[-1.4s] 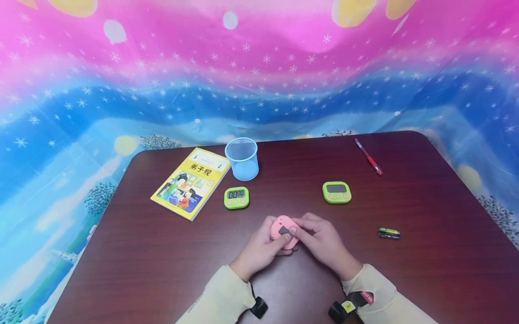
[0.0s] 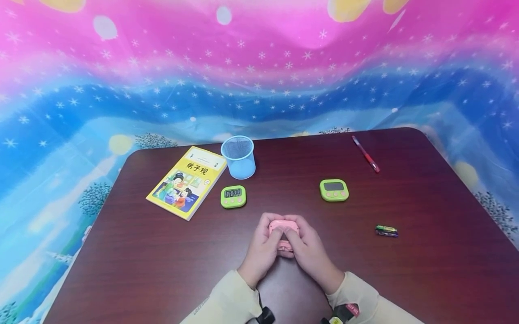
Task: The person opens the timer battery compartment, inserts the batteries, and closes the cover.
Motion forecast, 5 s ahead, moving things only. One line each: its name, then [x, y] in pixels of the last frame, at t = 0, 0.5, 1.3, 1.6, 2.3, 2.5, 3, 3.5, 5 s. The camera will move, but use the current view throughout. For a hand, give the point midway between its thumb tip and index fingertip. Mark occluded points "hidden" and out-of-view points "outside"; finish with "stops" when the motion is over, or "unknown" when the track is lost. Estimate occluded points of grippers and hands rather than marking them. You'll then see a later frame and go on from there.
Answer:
pink timer: [284, 235] [286, 235] [273, 226] stops
pink battery cover: [284, 224] [285, 222] [293, 213] [297, 213] [298, 221] stops
black battery: [387, 233] [387, 233] [387, 233] [387, 233] [387, 233] [387, 233] [387, 233] hidden [344, 232]
left hand: [286, 225] [288, 223] [278, 223] [277, 220] [274, 220] stops
right hand: [285, 225] [287, 223] [303, 215] [306, 216] [307, 224] [307, 226] [314, 224] [365, 223] [347, 236]

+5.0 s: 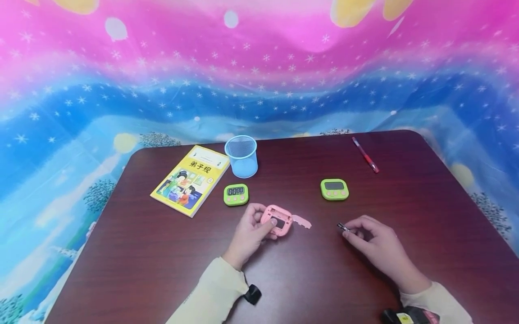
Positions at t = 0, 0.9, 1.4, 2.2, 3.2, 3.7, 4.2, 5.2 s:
pink timer: [277, 221] [285, 231] [285, 232] [286, 240] [287, 239] [286, 232] stops
pink battery cover: [302, 221] [302, 221] [302, 221] [302, 221] [302, 221] [302, 221] [298, 218] [299, 208]
black battery: [344, 229] [299, 221] [294, 223] [290, 231] [288, 231] [288, 224] stops
left hand: [275, 217] [288, 222] [289, 223] [294, 230] [291, 231] [290, 225] stops
right hand: [347, 233] [304, 226] [298, 228] [296, 238] [298, 234] [305, 220] [308, 220] [307, 213]

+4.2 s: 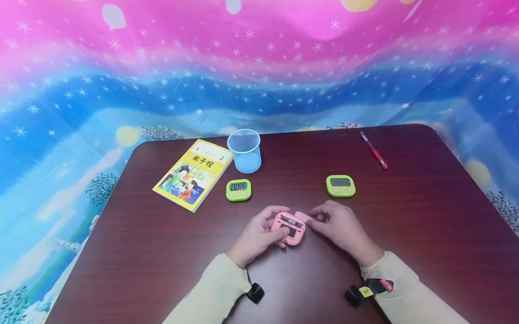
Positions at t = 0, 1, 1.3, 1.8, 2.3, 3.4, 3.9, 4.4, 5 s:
pink battery cover: [302, 217] [303, 208] [297, 215] [293, 220] [293, 220] [293, 221] [292, 219] [294, 222] hidden
right hand: [313, 218] [311, 211] [306, 218] [302, 224] [299, 224] [300, 226] [299, 219] [298, 225] [296, 226]

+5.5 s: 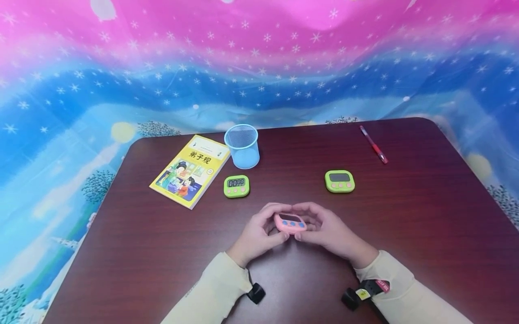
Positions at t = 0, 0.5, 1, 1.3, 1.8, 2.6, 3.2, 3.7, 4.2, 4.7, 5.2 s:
pink timer: [289, 223] [293, 201] [288, 182] stops
green battery: hidden hidden hidden hidden hidden [405, 277] [405, 277] [405, 277] [405, 277] outside [322, 220]
green timer: [340, 181] [340, 181] [340, 181] [340, 181] [340, 181] [340, 181] [341, 181] [328, 196] [312, 214] [281, 228] [276, 233]
left hand: [294, 223] [285, 207] [283, 206] [283, 206] [284, 207] [320, 202] [339, 179] [349, 184] [317, 216] [286, 228] [284, 231]
right hand: [295, 223] [299, 203] [293, 184] [290, 182] [314, 179] [401, 260] [367, 213] [332, 174] [337, 198] outside [325, 224]

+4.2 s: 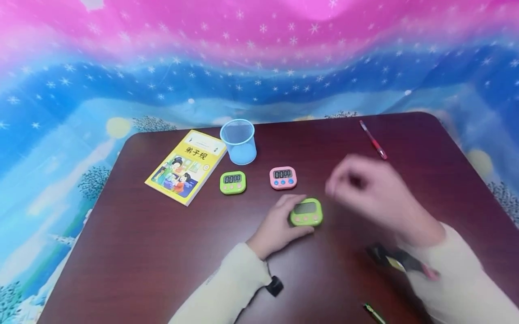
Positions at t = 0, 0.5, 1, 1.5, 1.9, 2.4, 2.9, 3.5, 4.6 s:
green battery: [374, 313] outside [317, 219] [315, 209] hidden hidden hidden hidden hidden
green timer: [306, 213] [273, 227] [269, 232] [263, 225] [268, 223] [279, 213] [286, 212] [282, 213] [248, 201]
green battery cover: hidden hidden hidden hidden [270, 212] [281, 203] [287, 198] [289, 201] [280, 224]
left hand: [313, 213] [281, 226] [280, 229] [273, 220] [277, 216] [284, 204] [293, 201] [285, 206] [247, 194]
right hand: [332, 197] outside [321, 222] [321, 201] [286, 216] [291, 206] [296, 200] [297, 200] [292, 217]

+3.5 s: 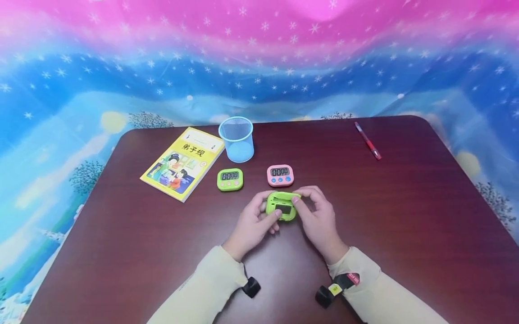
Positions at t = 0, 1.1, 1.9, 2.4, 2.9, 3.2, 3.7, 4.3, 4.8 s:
green battery: hidden hidden [310, 204] [300, 206] [276, 211] [271, 215] [271, 217] [274, 216] [267, 206]
green timer: [281, 207] [250, 194] [253, 196] [261, 203] [267, 211] [269, 218] [265, 221] [268, 220] [262, 211]
green battery cover: [288, 195] [279, 220] [281, 223] stops
left hand: [283, 202] [245, 190] [248, 190] [259, 198] [265, 207] [269, 213] [269, 210] [272, 209] [263, 199]
right hand: [295, 197] [289, 214] [320, 207] [307, 211] [285, 216] [282, 223] [277, 222] [278, 225] [287, 216]

